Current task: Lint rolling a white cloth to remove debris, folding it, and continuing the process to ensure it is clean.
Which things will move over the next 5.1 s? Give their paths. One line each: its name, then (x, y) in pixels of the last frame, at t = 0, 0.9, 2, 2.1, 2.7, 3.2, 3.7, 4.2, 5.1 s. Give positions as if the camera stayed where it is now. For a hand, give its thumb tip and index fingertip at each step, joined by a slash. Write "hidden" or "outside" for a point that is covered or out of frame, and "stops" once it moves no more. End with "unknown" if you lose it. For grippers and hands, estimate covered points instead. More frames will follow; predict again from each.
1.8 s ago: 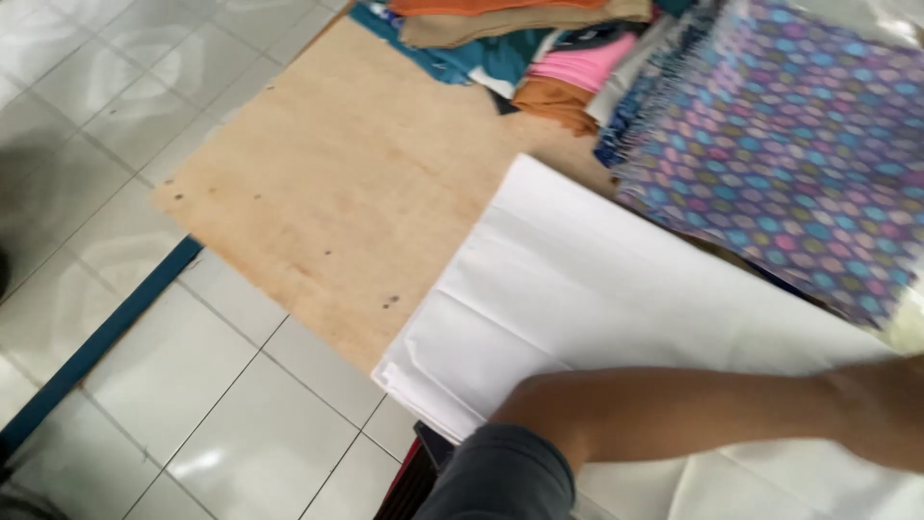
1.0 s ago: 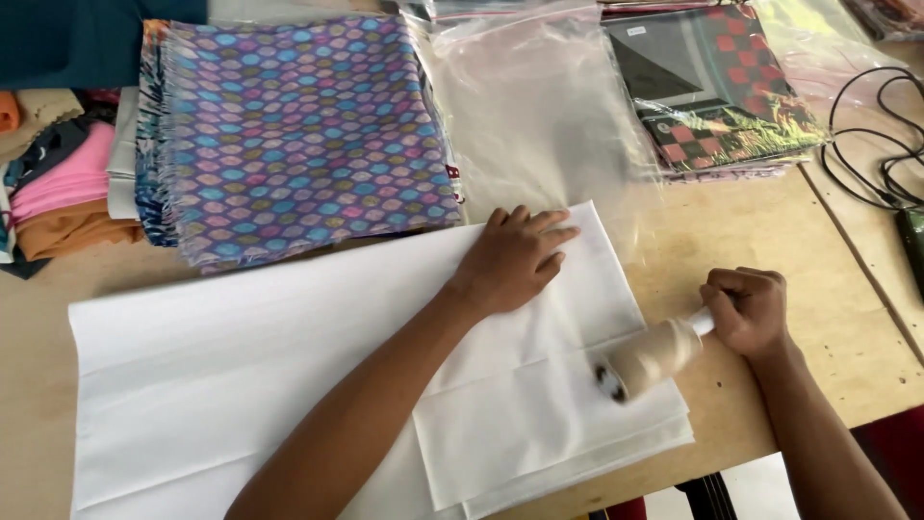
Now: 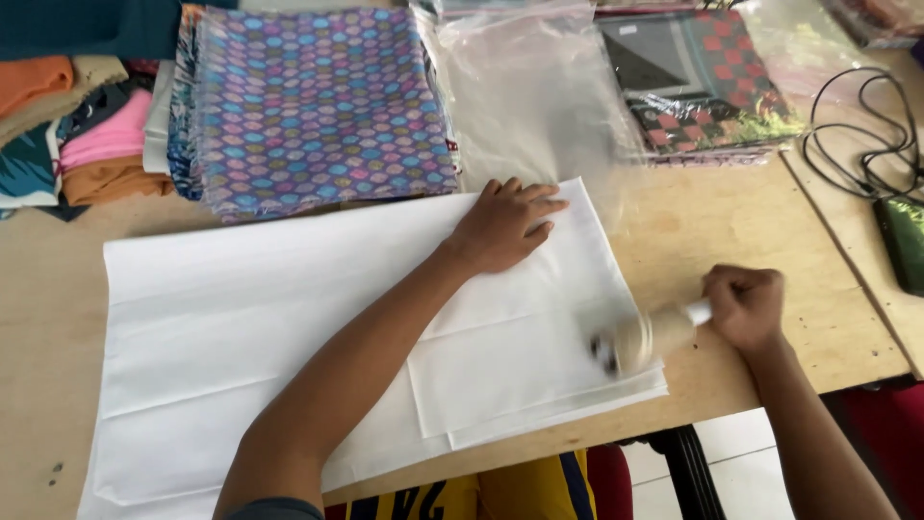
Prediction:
lint roller with white handle: (661, 332) (657, 303) (669, 324) (653, 283) (672, 351) (667, 313) (601, 267) (592, 286) (603, 336)
left hand: (549, 225)/(568, 205) (547, 224)/(566, 205) (548, 218)/(566, 197) (548, 217)/(566, 197) (549, 218)/(567, 197) (546, 219)/(563, 199) (536, 201)/(563, 187) (530, 209)/(557, 197) (531, 212)/(557, 197)
right hand: (720, 285)/(716, 308) (724, 272)/(736, 303) (729, 272)/(716, 292) (726, 257)/(731, 286) (712, 288)/(717, 302) (728, 264)/(708, 294) (670, 227)/(678, 263) (661, 247)/(663, 275) (668, 289)/(665, 311)

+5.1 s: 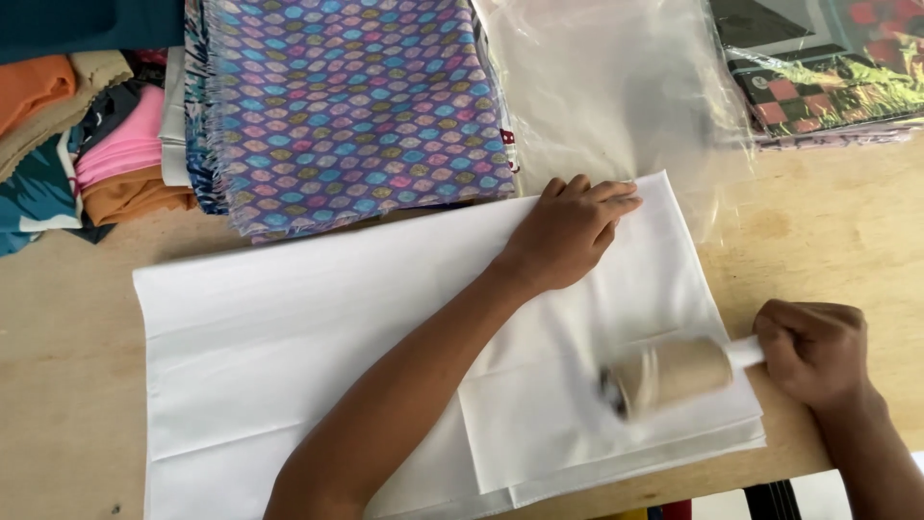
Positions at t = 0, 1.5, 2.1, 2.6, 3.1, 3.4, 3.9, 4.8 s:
lint roller with white handle: (687, 368) (711, 404) (708, 309) (641, 393) (556, 473) (554, 433) (474, 392) outside
left hand: (606, 221)/(639, 202) (608, 222)/(638, 203) (518, 503)/(553, 452) outside outside outside (132, 464)/(124, 411) (130, 325)/(112, 279)
right hand: (779, 321)/(772, 347) (785, 342)/(768, 346) (810, 293)/(789, 329) (740, 372)/(731, 397) (632, 432)/(642, 446) (643, 403)/(628, 416) (538, 427)/(550, 396) outside/(329, 475)

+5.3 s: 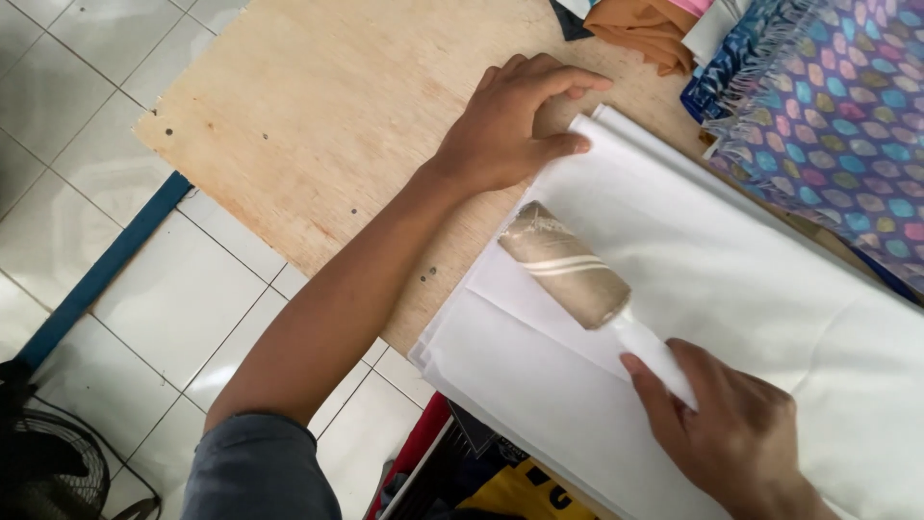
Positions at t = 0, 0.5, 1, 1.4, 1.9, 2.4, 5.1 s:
lint roller with white handle: (589, 292) (576, 322) (528, 432) outside outside stops
folded white cloth: (758, 361) (758, 361) (758, 361) (758, 361) (758, 361) (743, 408) (824, 503)
left hand: (587, 149)/(605, 89) (594, 149)/(609, 93) (592, 151)/(619, 80) (593, 130)/(638, 99) (639, 155)/(656, 130) (653, 138)/(652, 130) (644, 274)/(678, 221)
right hand: (632, 363)/(667, 358) (626, 383)/(666, 361) (600, 468)/(643, 427) outside outside outside unknown

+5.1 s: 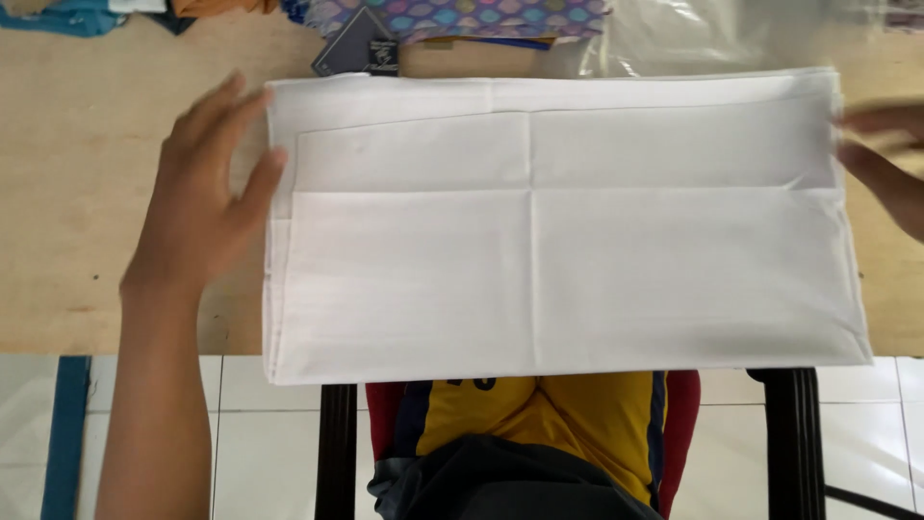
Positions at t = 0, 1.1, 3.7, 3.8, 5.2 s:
lint roller with white handle: outside outside outside (815, 66) (366, 241)
left hand: (276, 160)/(272, 106) (328, 110)/(316, 79) outside/(822, 380) (693, 296)/(647, 207) (344, 330)/(313, 306)

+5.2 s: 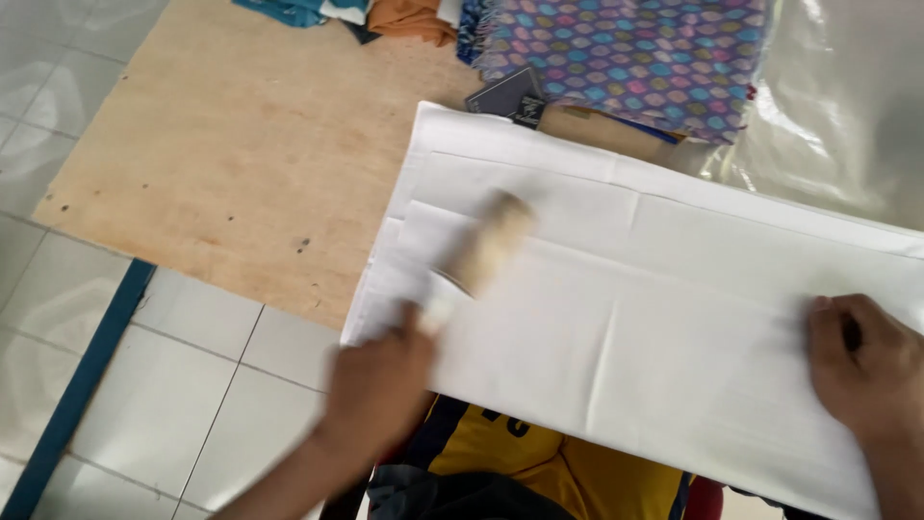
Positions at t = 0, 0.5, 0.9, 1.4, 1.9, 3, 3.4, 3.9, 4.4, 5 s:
lint roller with white handle: (469, 266) (618, 243) (470, 191) (349, 159) (328, 127) (524, 228) (441, 170) (465, 143) (869, 187) (598, 153)
left hand: (426, 339)/(405, 308) (573, 299)/(547, 283) (455, 278)/(426, 259) (356, 238)/(323, 243) (345, 210)/(311, 222) (494, 306)/(468, 276) (440, 264)/(400, 231) (450, 227)/(452, 246) (798, 351)/(719, 311) (746, 422)/(731, 420)
right hand: (827, 302)/(825, 319) (841, 211)/(838, 226) (846, 217)/(838, 227) (840, 221)/(835, 231) (838, 214)/(837, 233) (843, 217)/(835, 230) (844, 216)/(842, 234) (883, 209)/(880, 244) (816, 241)/(784, 241) (631, 190)/(638, 149)

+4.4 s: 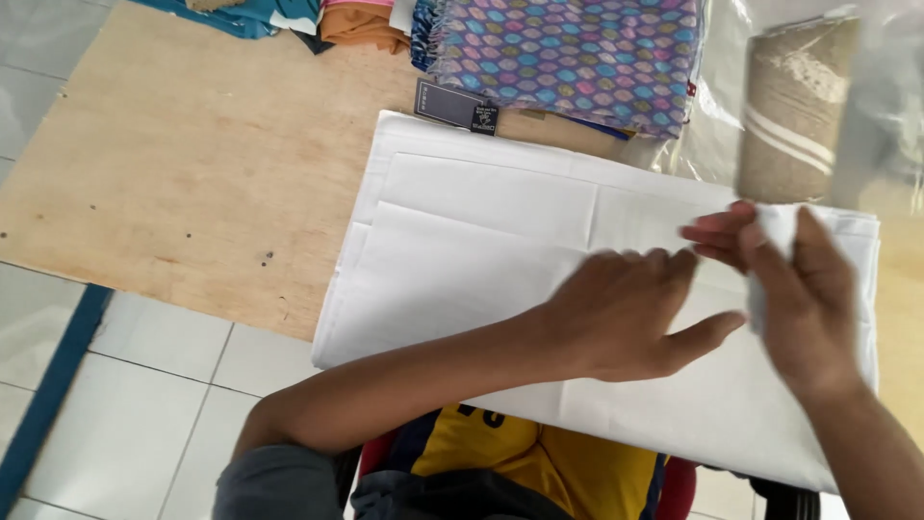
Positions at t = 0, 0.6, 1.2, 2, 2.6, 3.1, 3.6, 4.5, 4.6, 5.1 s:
lint roller with white handle: (790, 173) (554, 153) (563, 144) (586, 134) (673, 184) (840, 201) (886, 261) (854, 256) (860, 225) (884, 200)
left hand: (736, 325)/(670, 295) (703, 398)/(690, 397) (685, 385)/(697, 393) (719, 388)/(679, 379) (725, 398)/(681, 387) (726, 401)/(689, 388) stops
right hand: (749, 225)/(723, 226) (587, 186)/(591, 148) (598, 167)/(605, 137) (623, 154)/(644, 141) (766, 164)/(762, 206) outside outside outside outside outside

